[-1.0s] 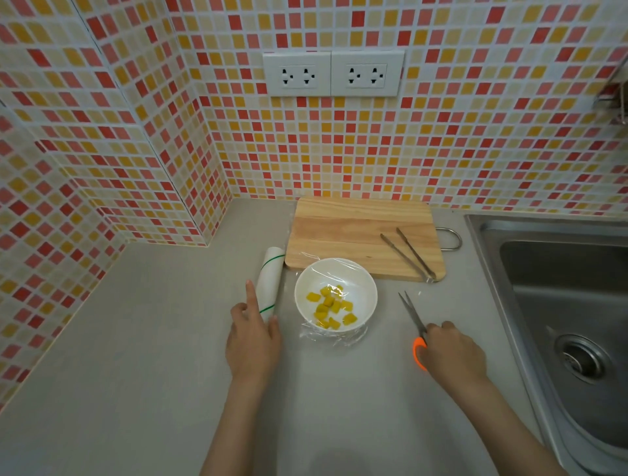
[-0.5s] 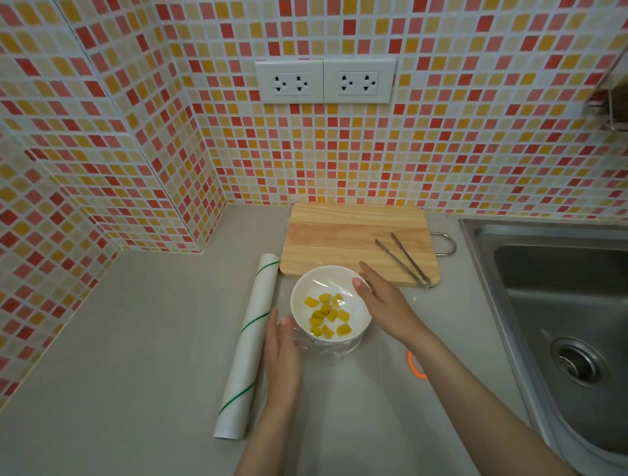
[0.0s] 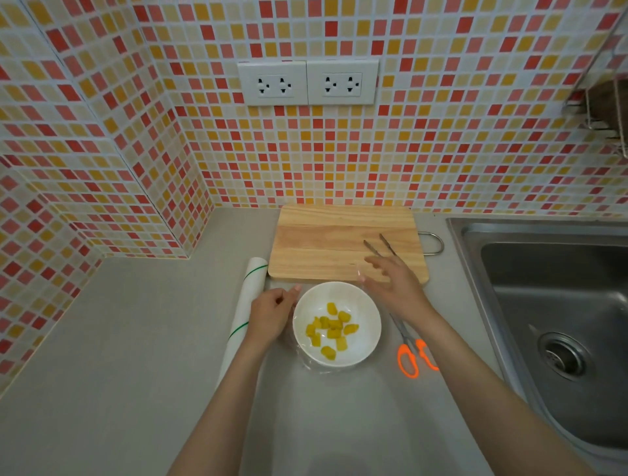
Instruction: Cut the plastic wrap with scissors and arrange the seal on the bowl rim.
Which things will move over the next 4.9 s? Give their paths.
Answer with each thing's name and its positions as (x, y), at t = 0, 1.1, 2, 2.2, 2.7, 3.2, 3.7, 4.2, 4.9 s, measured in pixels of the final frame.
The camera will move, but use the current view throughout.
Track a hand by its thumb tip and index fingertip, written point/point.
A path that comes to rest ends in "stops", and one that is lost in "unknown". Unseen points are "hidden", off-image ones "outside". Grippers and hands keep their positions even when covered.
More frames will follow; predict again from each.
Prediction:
left hand: (297, 284)/(292, 311) (301, 289)/(295, 301) (288, 305)/(289, 287) (284, 306)/(294, 289) (277, 299)/(291, 288) (283, 330)/(294, 318) (282, 300)/(295, 283) (290, 322)/(309, 309) (293, 313)/(309, 297)
right hand: (359, 276)/(363, 259) (349, 272)/(340, 288) (375, 283)/(343, 284) (385, 286)/(342, 289) (397, 315)/(387, 299) (377, 285)/(350, 287) (387, 302)/(380, 286) (403, 291)/(370, 290) (416, 291)/(390, 283)

